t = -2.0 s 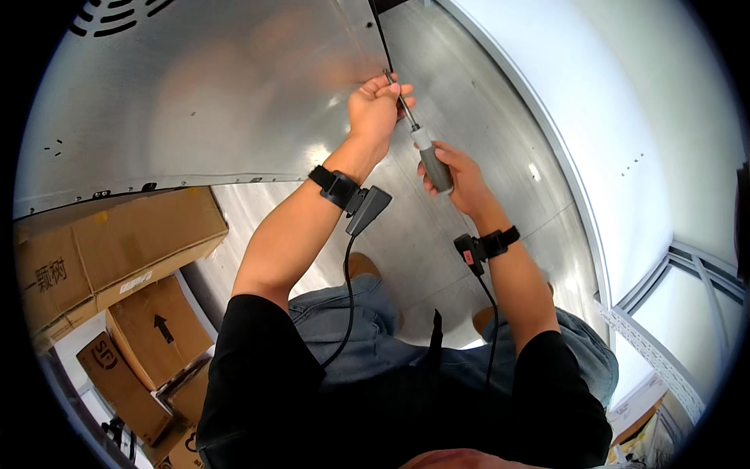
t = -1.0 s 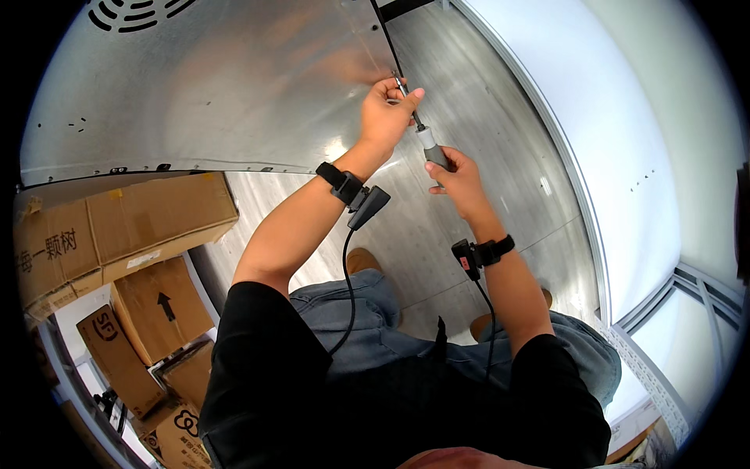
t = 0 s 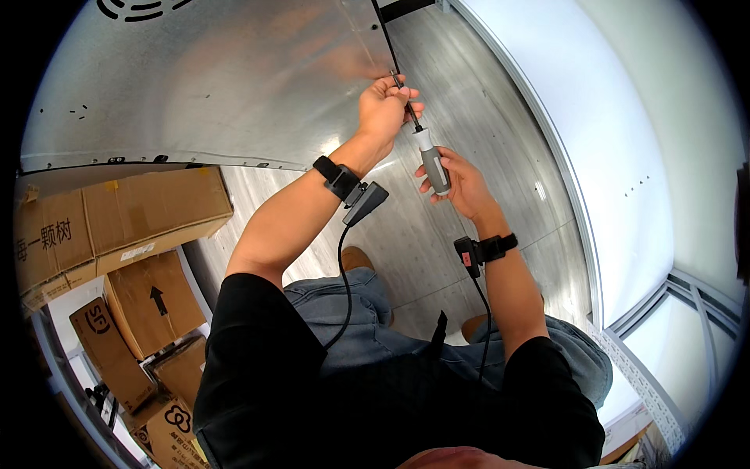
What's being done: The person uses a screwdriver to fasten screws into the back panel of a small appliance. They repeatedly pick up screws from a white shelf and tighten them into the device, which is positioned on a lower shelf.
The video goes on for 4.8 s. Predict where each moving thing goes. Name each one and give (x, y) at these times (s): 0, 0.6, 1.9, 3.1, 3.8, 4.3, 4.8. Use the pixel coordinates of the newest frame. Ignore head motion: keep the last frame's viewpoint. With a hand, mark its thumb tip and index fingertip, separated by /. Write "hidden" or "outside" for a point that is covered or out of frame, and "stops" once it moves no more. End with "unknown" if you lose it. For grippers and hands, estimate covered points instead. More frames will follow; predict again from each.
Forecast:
gray-handled screwdriver: (428, 149) (430, 156) (492, 192) (441, 163) (411, 160) (428, 161) (437, 162)
small metal screw: (394, 73) (395, 79) (495, 103) (631, 201) stops
small metal screw: hidden hidden hidden hidden (373, 107) (398, 103) (410, 102)
left hand: (406, 86)/(405, 81) (398, 82)/(405, 87) (489, 117)/(489, 116) (408, 100)/(417, 103) (374, 113)/(376, 110) (398, 110)/(398, 109) (419, 110)/(410, 110)
right hand: (441, 159)/(425, 152) (434, 175)/(430, 160) (501, 203)/(492, 193) (454, 173)/(441, 167) (425, 169)/(416, 164) (440, 169)/(431, 165) (438, 179)/(441, 167)

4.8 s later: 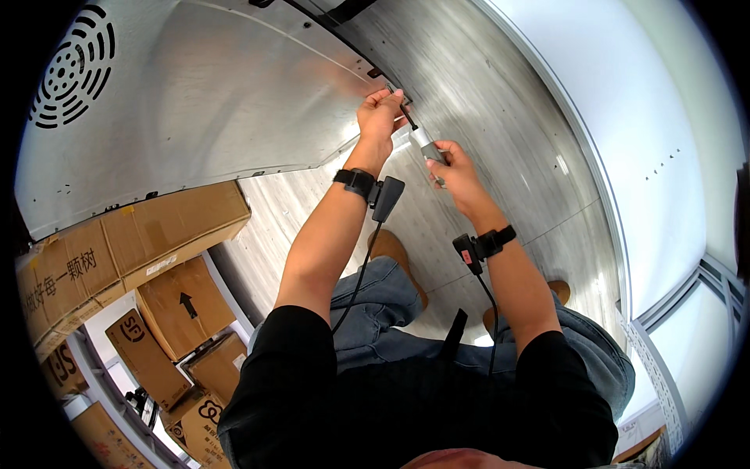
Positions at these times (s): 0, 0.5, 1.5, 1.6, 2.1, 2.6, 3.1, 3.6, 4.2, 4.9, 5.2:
gray-handled screwdriver: (425, 143) (422, 148) (424, 147) (424, 147) (425, 147) (422, 147) (428, 153) (512, 159) (572, 222) (571, 218) (561, 185)
small metal screw: (388, 86) (386, 88) (387, 89) (385, 88) (386, 89) (389, 92) (394, 98) (506, 89) (638, 163) stops
left hand: (399, 92)/(391, 93) (394, 98)/(388, 95) (399, 97)/(387, 97) (399, 98)/(388, 97) (399, 98)/(387, 97) (384, 92)/(388, 96) (390, 95)/(397, 96) (494, 78)/(498, 79) (625, 158)/(626, 159) (618, 151)/(623, 148) (583, 106)/(585, 102)
right hand: (428, 161)/(432, 148) (429, 156)/(422, 157) (420, 168)/(426, 156) (421, 164)/(427, 154) (425, 165)/(427, 155) (430, 162)/(427, 152) (433, 170)/(432, 158) (517, 169)/(509, 166) (571, 230)/(566, 221) (573, 225)/(566, 218) (562, 194)/(554, 188)

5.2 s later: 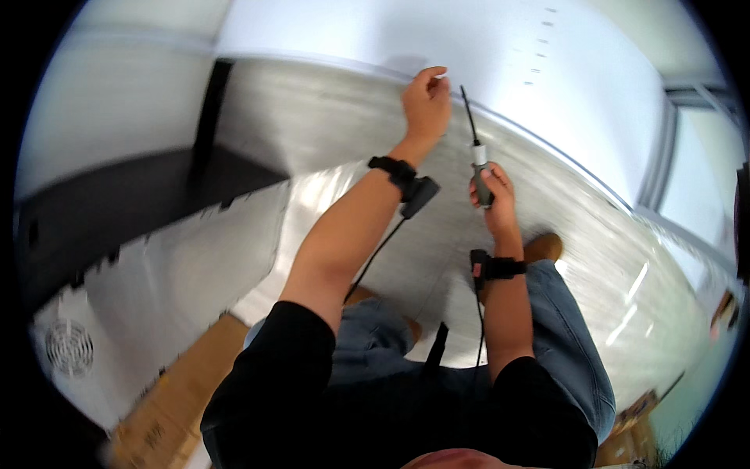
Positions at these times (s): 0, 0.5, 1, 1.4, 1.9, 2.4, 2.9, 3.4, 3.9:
gray-handled screwdriver: (479, 162) (356, 207) (346, 218) (346, 210) (348, 210) stops
left hand: (446, 78)/(447, 70) (308, 188)/(315, 178) (305, 196)/(308, 191) (310, 190)/(310, 184) (310, 190)/(310, 187) (308, 188)/(309, 187) (316, 185)/(310, 189) stops
right hand: (485, 169)/(476, 168) (360, 212)/(365, 215) (354, 221)/(355, 221) (356, 212)/(356, 214) (358, 211)/(358, 212) (357, 209)/(356, 214) (354, 225)/(358, 210) (363, 222)/(358, 204) (365, 216)/(359, 203)

